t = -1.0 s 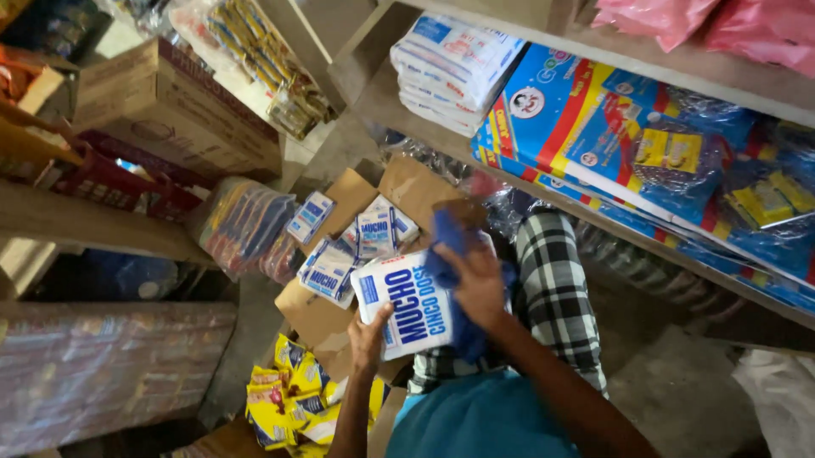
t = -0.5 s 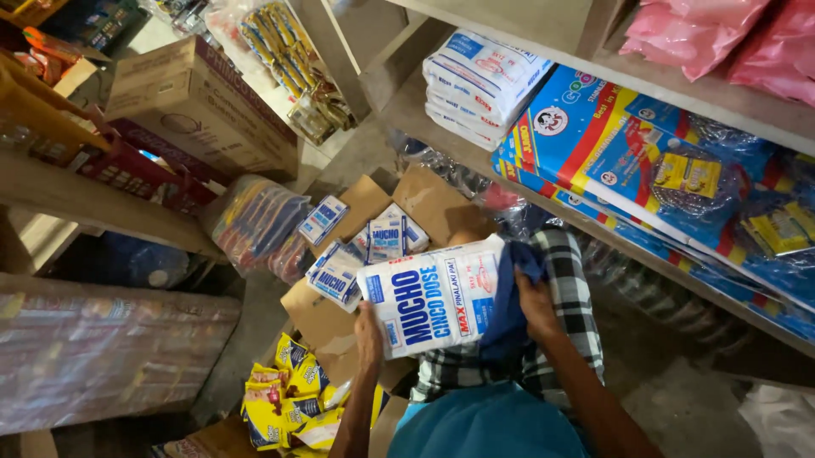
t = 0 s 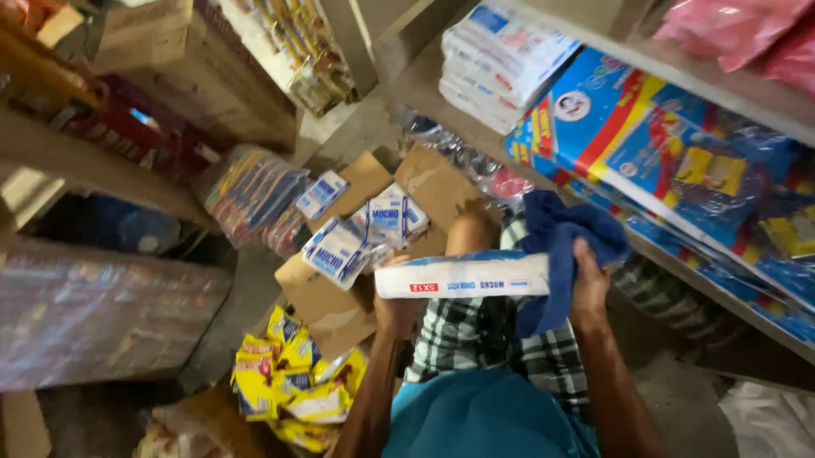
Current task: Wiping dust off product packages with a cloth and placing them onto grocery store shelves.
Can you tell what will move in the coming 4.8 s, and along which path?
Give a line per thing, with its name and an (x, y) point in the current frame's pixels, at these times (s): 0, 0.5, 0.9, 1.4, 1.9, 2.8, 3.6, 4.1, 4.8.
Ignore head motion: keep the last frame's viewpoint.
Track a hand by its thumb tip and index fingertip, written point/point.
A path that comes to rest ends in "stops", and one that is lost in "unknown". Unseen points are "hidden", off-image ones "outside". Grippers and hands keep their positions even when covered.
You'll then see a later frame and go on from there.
large white and blue Mucho package: (471, 276) (482, 303) (502, 322) (493, 325) (489, 330) (480, 329) (503, 307) (469, 287) (479, 248)
dark blue cloth: (560, 254) (526, 323) (475, 336) (486, 332) (466, 300) (547, 307) (595, 342) (407, 306) (484, 225)
left hand: (384, 270)/(399, 255) (405, 307)/(431, 295) (413, 316)/(437, 310) (414, 316)/(436, 310) (423, 318)/(431, 309) (435, 332)/(425, 311) (442, 298)/(465, 303) (376, 292)/(394, 286) (411, 270)/(407, 260)
right hand: (584, 245)/(579, 229) (531, 344)/(509, 316) (470, 346)/(442, 323) (466, 343)/(445, 324) (458, 292)/(432, 263) (548, 312)/(552, 287) (582, 364)/(606, 339) (408, 328)/(396, 315) (468, 252)/(442, 225)

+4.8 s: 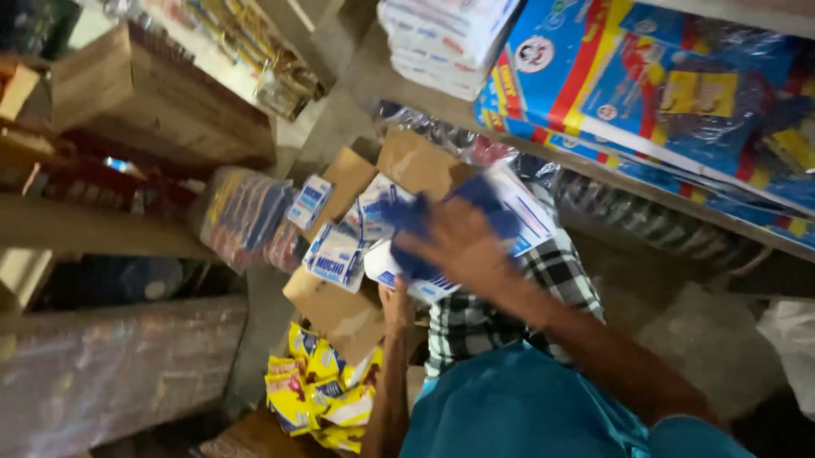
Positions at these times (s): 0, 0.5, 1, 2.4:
large white and blue Mucho package: (461, 237) (445, 249) (450, 244) (459, 294)
dark blue cloth: (448, 226) (474, 223) (438, 259) (474, 266)
left hand: (398, 277)/(394, 266) (381, 285)/(402, 270) (383, 281)/(402, 270) (385, 306)/(391, 301)
right hand: (440, 256)/(404, 238) (464, 229)/(434, 198) (427, 271)/(400, 255) (465, 272)/(428, 230)

